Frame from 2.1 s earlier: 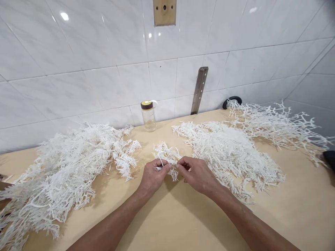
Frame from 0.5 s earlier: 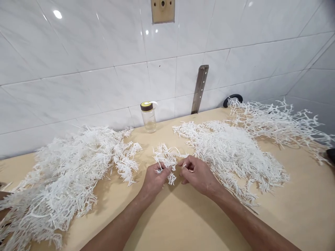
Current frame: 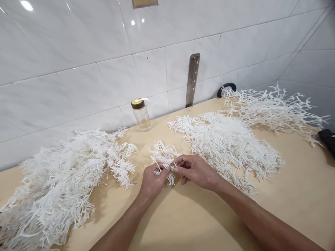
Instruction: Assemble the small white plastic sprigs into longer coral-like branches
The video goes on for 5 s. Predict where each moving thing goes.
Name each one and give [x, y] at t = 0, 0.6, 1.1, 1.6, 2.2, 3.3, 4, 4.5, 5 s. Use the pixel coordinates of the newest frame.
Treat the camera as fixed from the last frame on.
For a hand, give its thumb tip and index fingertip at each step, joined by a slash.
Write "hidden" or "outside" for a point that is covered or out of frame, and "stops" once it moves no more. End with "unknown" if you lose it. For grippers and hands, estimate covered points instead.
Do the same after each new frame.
left hand: [171, 166]/[167, 176] [172, 167]/[170, 174] [169, 169]/[169, 176] [168, 173]/[167, 178] [170, 173]/[173, 178] [172, 170]/[171, 177] [173, 171]/[172, 179] [168, 171]/[170, 176] [169, 170]/[169, 175]
right hand: [174, 168]/[173, 169] [174, 165]/[178, 174] [173, 164]/[176, 173] [175, 171]/[175, 176] [179, 172]/[180, 178] [179, 172]/[179, 170] [172, 171]/[176, 176] [178, 169]/[179, 175] [209, 148]/[209, 152]

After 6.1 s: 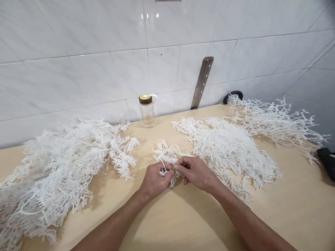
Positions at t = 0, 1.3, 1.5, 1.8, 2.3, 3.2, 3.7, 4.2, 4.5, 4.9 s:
left hand: [173, 171]/[175, 174] [173, 172]/[175, 174] [174, 172]/[176, 175] [175, 172]/[176, 175] [175, 171]/[175, 175] [175, 172]/[176, 176] [174, 165]/[172, 169] [173, 165]/[171, 165] [173, 164]/[170, 168] [176, 168]/[174, 172]
right hand: [175, 166]/[177, 172] [178, 167]/[179, 172] [178, 171]/[177, 175] [181, 170]/[179, 174] [185, 164]/[185, 168] [180, 171]/[179, 178] [201, 169]/[203, 174] [234, 148]/[228, 147] [177, 164]/[179, 169] [176, 163]/[179, 166]

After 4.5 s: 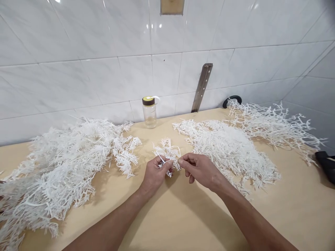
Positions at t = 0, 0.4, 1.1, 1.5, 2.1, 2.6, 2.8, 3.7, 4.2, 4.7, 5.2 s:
left hand: [174, 160]/[171, 165] [177, 165]/[175, 169] [178, 164]/[174, 170] [178, 166]/[174, 172] [176, 165]/[172, 172] [172, 166]/[169, 172] [172, 163]/[170, 170] [175, 164]/[174, 168] stops
right hand: [178, 161]/[179, 167] [177, 160]/[180, 163] [179, 162]/[181, 165] [182, 164]/[181, 167] [182, 162]/[181, 166] [188, 159]/[188, 165] [188, 154]/[187, 155] [177, 164]/[178, 169] stops

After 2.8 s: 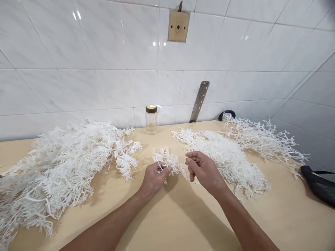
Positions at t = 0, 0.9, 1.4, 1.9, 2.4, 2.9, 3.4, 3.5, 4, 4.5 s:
right hand: [187, 159]/[186, 160] [176, 168]/[176, 172] [175, 168]/[174, 170] [175, 167]/[175, 171] [176, 168]/[175, 171] [176, 170]/[176, 173] [176, 169]/[175, 172] [176, 170]/[176, 173] [179, 169]/[180, 173] [176, 168]/[177, 169]

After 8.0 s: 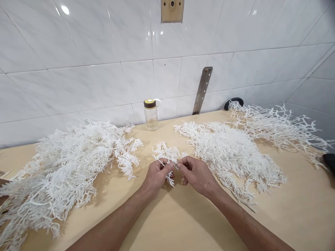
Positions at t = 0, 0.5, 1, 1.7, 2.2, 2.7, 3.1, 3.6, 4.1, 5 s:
right hand: [178, 165]/[178, 168] [177, 163]/[178, 168] [175, 166]/[177, 170] [178, 169]/[176, 167] [176, 169]/[177, 171] [175, 170]/[177, 174] [183, 160]/[183, 166] [180, 168]/[181, 173] [182, 169]/[180, 172] [183, 163]/[183, 168]

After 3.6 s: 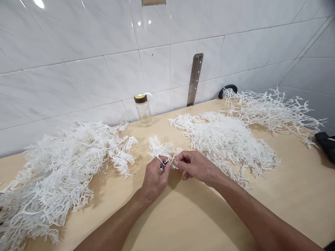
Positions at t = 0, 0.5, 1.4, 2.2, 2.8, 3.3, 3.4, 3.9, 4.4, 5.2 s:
left hand: [171, 163]/[172, 165] [171, 162]/[171, 168] [172, 162]/[170, 169] [171, 162]/[169, 169] [170, 162]/[167, 173] [174, 162]/[166, 171] [175, 161]/[168, 171] [177, 166]/[173, 177] [171, 157]/[166, 164] [171, 157]/[165, 166]
right hand: [174, 162]/[176, 167] [177, 163]/[176, 166] [177, 157]/[178, 161] [176, 165]/[176, 169] [176, 163]/[173, 165] [175, 163]/[173, 166] [175, 163]/[173, 166] [182, 162]/[180, 165] [174, 161]/[177, 164] [170, 166]/[175, 171]

